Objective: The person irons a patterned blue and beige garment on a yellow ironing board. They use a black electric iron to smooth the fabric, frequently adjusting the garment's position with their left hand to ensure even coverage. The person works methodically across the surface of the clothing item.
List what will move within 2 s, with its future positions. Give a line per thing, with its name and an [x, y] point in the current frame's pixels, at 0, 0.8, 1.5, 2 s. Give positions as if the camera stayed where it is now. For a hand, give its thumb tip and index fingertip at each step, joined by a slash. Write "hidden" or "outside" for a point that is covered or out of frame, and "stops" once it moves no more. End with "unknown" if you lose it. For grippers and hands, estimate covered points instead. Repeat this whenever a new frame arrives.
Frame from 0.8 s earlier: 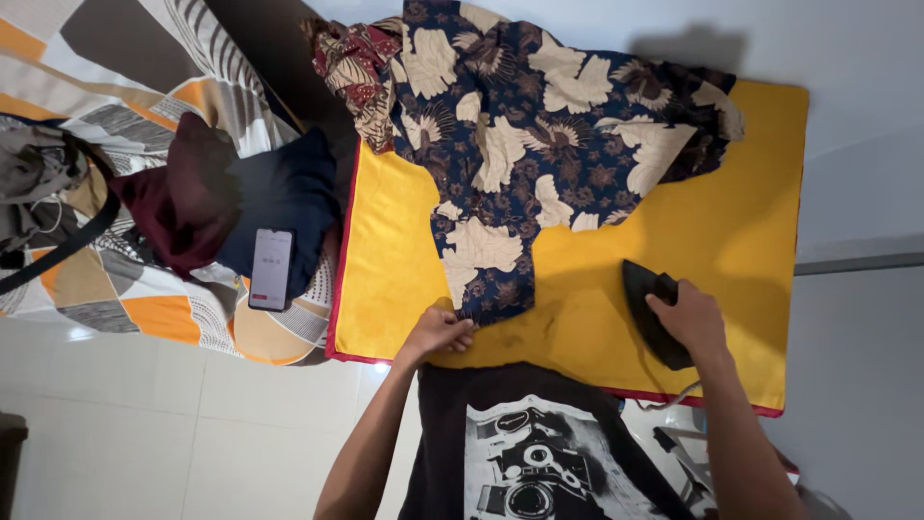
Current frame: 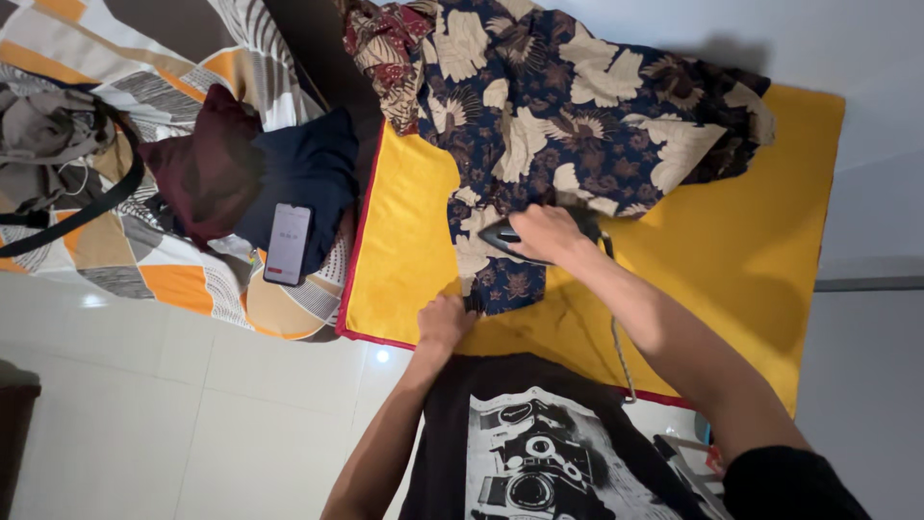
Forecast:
black electric iron: [534, 235] [510, 230] [507, 235] [500, 226]
left hand: [479, 313]/[463, 308] [489, 312]/[491, 309] [493, 317]/[492, 316] [501, 315]/[502, 311]
right hand: [513, 247]/[519, 231] [492, 238]/[500, 223] [488, 247]/[495, 229] [478, 232]/[491, 215]

